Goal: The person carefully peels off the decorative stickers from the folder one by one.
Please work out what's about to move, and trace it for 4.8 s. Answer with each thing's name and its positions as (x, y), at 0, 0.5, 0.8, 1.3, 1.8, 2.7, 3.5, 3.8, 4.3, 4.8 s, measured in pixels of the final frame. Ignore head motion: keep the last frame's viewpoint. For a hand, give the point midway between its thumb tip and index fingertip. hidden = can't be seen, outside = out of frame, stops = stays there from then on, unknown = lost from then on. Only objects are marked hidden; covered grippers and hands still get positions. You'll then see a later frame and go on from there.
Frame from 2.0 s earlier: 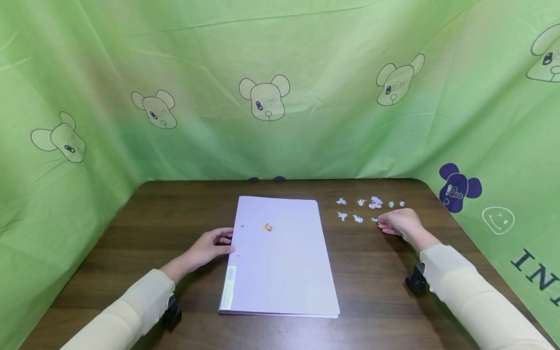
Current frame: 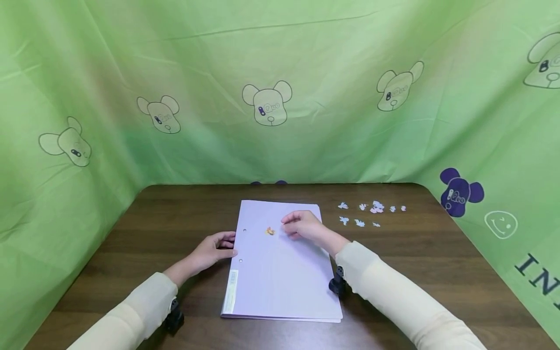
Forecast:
right hand: (297, 225) (286, 228) (286, 230) (285, 233) (285, 232) (285, 232) (287, 236) (288, 235) (288, 232) (293, 230)

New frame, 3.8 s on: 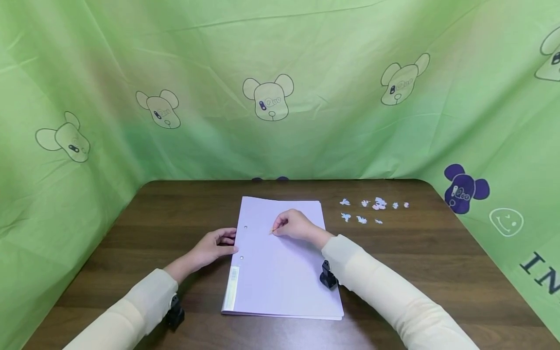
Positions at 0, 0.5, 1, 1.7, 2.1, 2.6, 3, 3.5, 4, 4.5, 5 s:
orange sticker with white back: (273, 231) (275, 227) (279, 224) (289, 230) (306, 229) (320, 225) (332, 221) (363, 216) (387, 213) (396, 218) (397, 220)
right hand: (290, 232) (289, 229) (294, 227) (305, 230) (321, 229) (335, 224) (351, 221) (381, 216) (404, 215) (412, 220) (414, 220)

